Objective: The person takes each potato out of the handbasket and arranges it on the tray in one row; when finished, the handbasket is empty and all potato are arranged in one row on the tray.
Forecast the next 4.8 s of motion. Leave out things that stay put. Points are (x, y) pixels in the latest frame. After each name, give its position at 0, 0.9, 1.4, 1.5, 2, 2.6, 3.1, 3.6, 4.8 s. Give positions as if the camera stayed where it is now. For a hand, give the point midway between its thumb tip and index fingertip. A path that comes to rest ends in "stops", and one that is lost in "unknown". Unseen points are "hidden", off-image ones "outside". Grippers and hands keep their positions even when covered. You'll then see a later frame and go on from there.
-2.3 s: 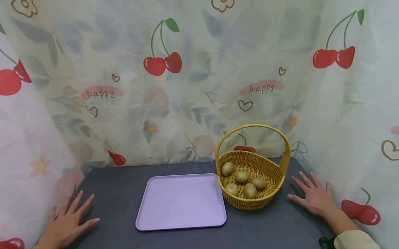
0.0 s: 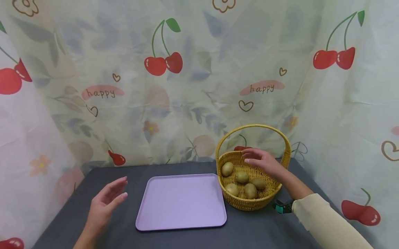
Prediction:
yellow-brown potato: (242, 177) (242, 177) (239, 174) (238, 170) (240, 164) (236, 177) (214, 190) (187, 196) (152, 202)
left hand: (128, 184) (146, 203) (146, 209) stops
right hand: (242, 155) (231, 173) (234, 177) (234, 173) (235, 167) (231, 178) (210, 190) (184, 196) (151, 201)

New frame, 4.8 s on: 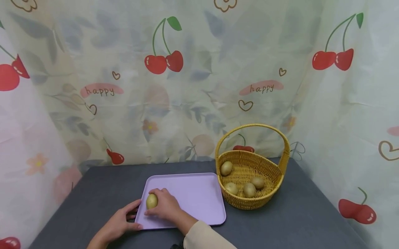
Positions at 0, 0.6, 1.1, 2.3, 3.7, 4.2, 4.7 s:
right hand: (150, 200) (147, 205) (148, 205) (184, 205) (238, 180) (238, 188) (242, 188)

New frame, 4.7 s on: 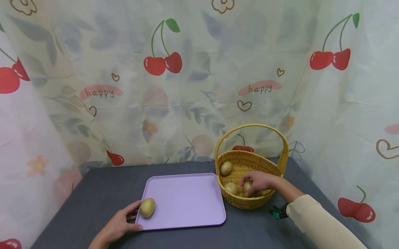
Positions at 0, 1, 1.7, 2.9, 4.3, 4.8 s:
yellow-brown potato: (248, 187) (241, 180) (214, 189) (174, 203) (162, 205) (164, 206)
right hand: (242, 188) (233, 179) (208, 188) (169, 202) (159, 202) (160, 204)

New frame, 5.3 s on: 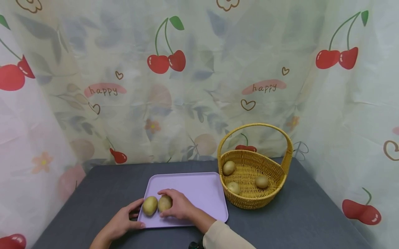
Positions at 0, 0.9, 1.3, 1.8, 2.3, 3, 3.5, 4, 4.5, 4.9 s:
small brownish potato: (262, 182) (262, 182) (262, 182) (262, 182) (262, 182) (262, 182) (262, 182) (258, 182) (249, 172) (234, 177)
right hand: (161, 201) (161, 201) (164, 200) (173, 195) (206, 179) (240, 169) (249, 181) (252, 183) (244, 173) (230, 175)

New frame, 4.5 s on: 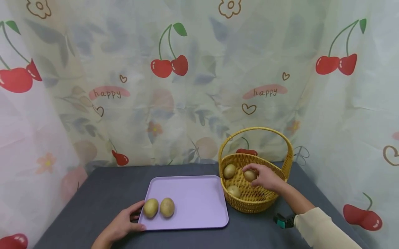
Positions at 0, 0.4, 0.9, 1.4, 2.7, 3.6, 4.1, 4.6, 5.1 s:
small brownish potato: (250, 175) (235, 180) (206, 188) (186, 202) (180, 206) stops
right hand: (245, 177) (231, 178) (201, 187) (183, 201) (178, 204) (190, 185) (213, 167) (227, 164) (229, 166)

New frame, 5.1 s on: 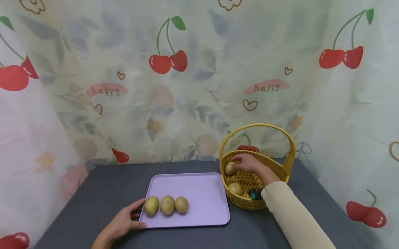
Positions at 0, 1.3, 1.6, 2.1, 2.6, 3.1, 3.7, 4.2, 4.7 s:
yellow-brown potato: (230, 168) (239, 177) (246, 181) (251, 182) (248, 182) (235, 185) (207, 199) (202, 200) (198, 203)
right hand: (230, 163) (232, 180) (238, 181) (244, 179) (240, 176) (225, 183) (203, 197) (199, 197) (194, 200)

